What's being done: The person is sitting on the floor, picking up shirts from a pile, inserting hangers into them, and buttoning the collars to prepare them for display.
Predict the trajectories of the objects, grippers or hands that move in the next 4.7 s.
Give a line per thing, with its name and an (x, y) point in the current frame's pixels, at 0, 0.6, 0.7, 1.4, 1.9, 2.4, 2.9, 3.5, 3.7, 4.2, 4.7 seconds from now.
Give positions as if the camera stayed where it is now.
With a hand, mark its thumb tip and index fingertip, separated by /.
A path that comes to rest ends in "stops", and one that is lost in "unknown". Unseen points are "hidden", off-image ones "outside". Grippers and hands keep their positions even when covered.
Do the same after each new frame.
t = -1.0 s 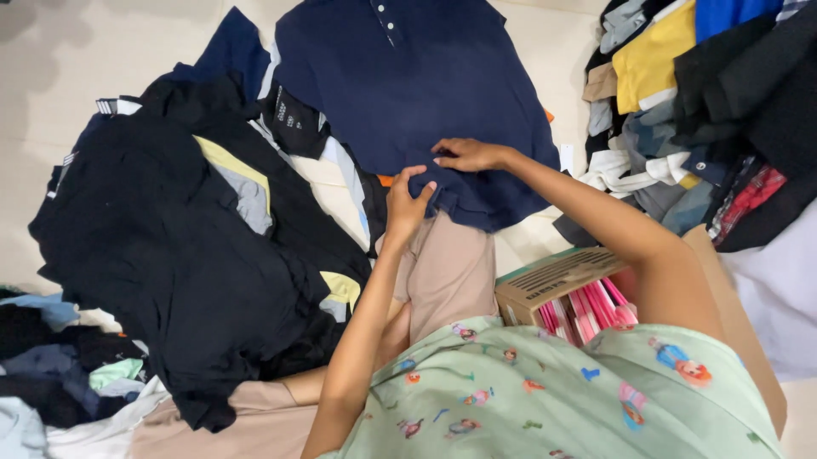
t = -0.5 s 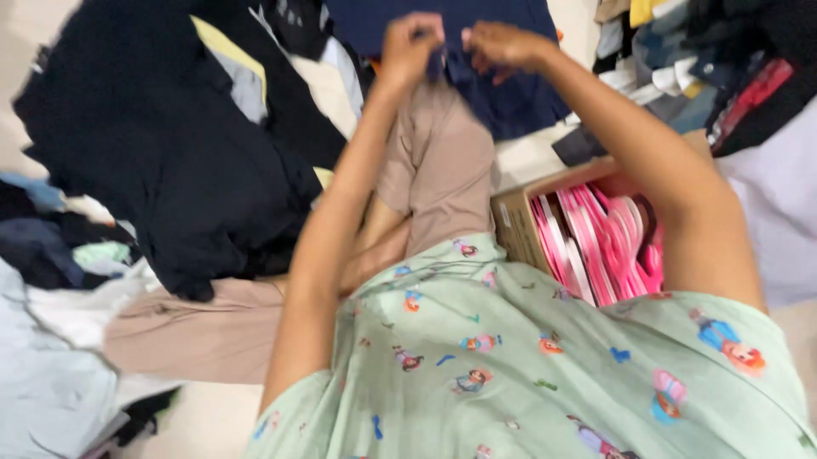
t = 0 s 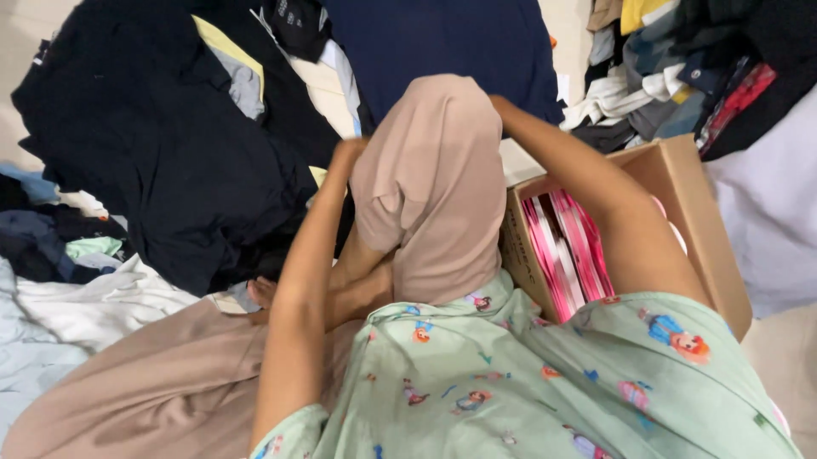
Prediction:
navy polo shirt: (440, 36) outside (421, 44) stops
black shirt with hang tag: (153, 140) (153, 140) (153, 140) (153, 140) (153, 140) (163, 175) (198, 160) (233, 186) (253, 206) (282, 206) (228, 210)
left hand: (392, 113)/(395, 122) (386, 114)/(395, 107) (392, 102)/(393, 106) (567, 263)/(580, 256) (278, 221)/(242, 195) (234, 195)/(236, 194) (257, 232)/(218, 206) (255, 290)/(245, 257) (304, 321)/(311, 286) (98, 172)/(75, 165) outside
right hand: (448, 92)/(445, 90) (469, 107)/(459, 76) (473, 103)/(470, 84) (631, 220)/(618, 184) (324, 208)/(311, 188) (289, 210)/(251, 173) (324, 105)/(325, 110) (370, 127)/(342, 129) (380, 218)/(376, 198) (249, 86)/(228, 57) (277, 18)/(266, 8)

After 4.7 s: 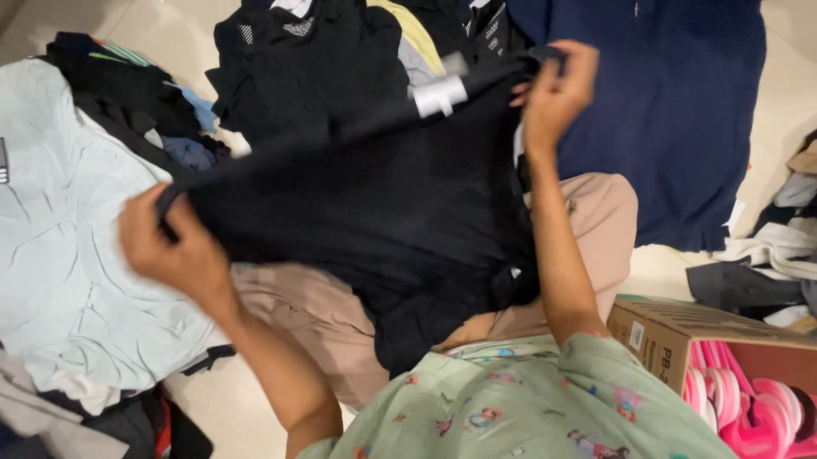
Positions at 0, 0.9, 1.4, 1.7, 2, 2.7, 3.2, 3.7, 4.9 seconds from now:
black shirt with hang tag: (396, 210) (391, 181) (378, 163) (391, 151) (391, 151) (391, 151) (391, 151) (391, 151) (396, 199)
white plastic hanger: hidden hidden hidden hidden hidden outside outside hidden (486, 142)
left hand: (172, 193)/(176, 188) (397, 188)/(372, 158) (472, 221)/(473, 189) (687, 359)/(702, 342) outside/(761, 453) (706, 428)/(745, 446) (706, 437)/(743, 445) (557, 294)/(572, 275) (385, 177)/(386, 159)
right hand: (554, 62)/(554, 51) (412, 200)/(417, 165) (565, 286)/(577, 258) outside outside outside outside unknown

